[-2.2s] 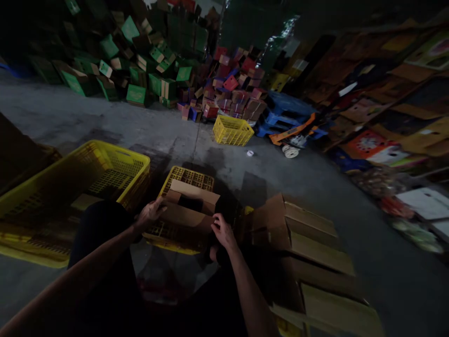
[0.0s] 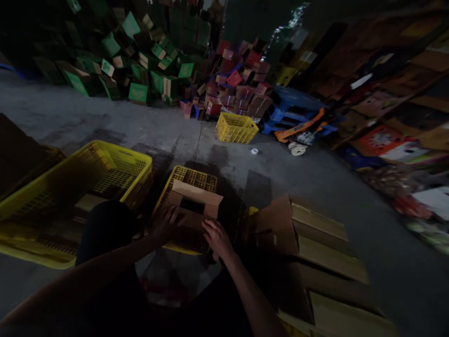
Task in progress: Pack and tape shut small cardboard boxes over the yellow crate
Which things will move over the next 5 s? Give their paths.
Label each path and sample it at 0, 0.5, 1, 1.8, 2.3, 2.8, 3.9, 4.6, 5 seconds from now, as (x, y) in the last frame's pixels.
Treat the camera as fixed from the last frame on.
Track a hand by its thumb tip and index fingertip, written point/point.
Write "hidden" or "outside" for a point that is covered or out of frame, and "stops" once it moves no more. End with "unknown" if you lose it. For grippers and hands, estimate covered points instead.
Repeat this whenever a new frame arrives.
left hand: (176, 225)/(186, 217) (181, 227)/(189, 219) (182, 227)/(190, 217) (184, 227)/(190, 217) (168, 182)/(169, 181) (173, 182)/(175, 189) (175, 193)/(171, 193) (172, 198)/(170, 195) (169, 198)/(172, 198)
right hand: (206, 233)/(200, 223) (213, 222)/(211, 215) (218, 207)/(224, 198) unknown

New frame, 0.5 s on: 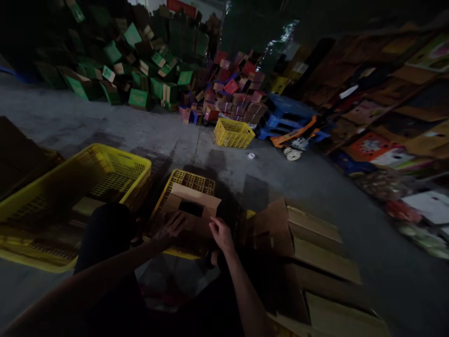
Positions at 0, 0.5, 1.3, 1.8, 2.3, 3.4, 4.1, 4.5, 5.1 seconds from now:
left hand: (179, 229)/(187, 221) (180, 229)/(189, 219) (182, 229)/(188, 219) (167, 185)/(168, 184) (173, 184)/(174, 192) (174, 196)/(170, 195) (171, 200)/(169, 197) (168, 200)/(171, 200) (171, 200)/(170, 204)
right hand: (211, 224)/(209, 217) (216, 210)/(221, 200) unknown

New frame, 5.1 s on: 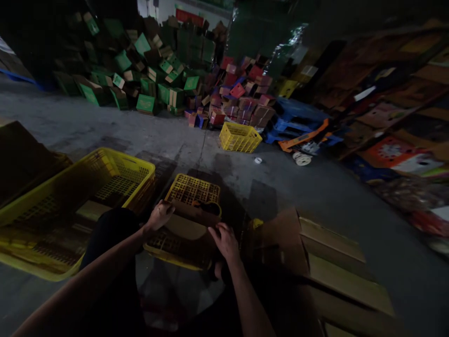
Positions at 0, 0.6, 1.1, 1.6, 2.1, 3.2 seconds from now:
left hand: (172, 208)/(172, 211) (184, 225)/(189, 215) (185, 228)/(189, 215) (185, 228)/(189, 215) (186, 228)/(188, 215) (185, 229)/(193, 218)
right hand: (211, 227)/(214, 227) (208, 232)/(213, 227) (209, 233)/(213, 223) (209, 235)/(214, 222) (197, 244)/(202, 220) (196, 245)/(196, 212)

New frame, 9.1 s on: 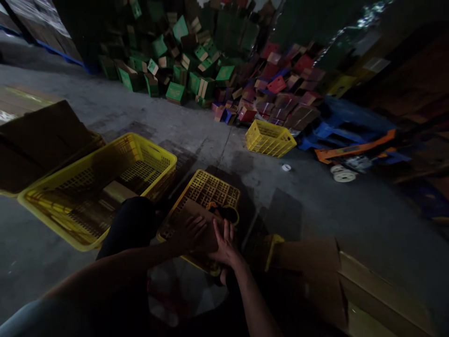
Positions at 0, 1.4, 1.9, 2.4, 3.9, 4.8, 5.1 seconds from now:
small brown cardboard box: (197, 231) (199, 236) (202, 234) (203, 231) (188, 231) stops
orange tape dispenser: (224, 213) (224, 213) (223, 212) hidden hidden (205, 218) (204, 214)
left hand: (199, 239)/(209, 227) (199, 244)/(206, 230) (202, 247)/(206, 231) (204, 249)/(209, 226) (197, 206)/(197, 213) (193, 206)/(195, 207) (192, 204)/(195, 205)

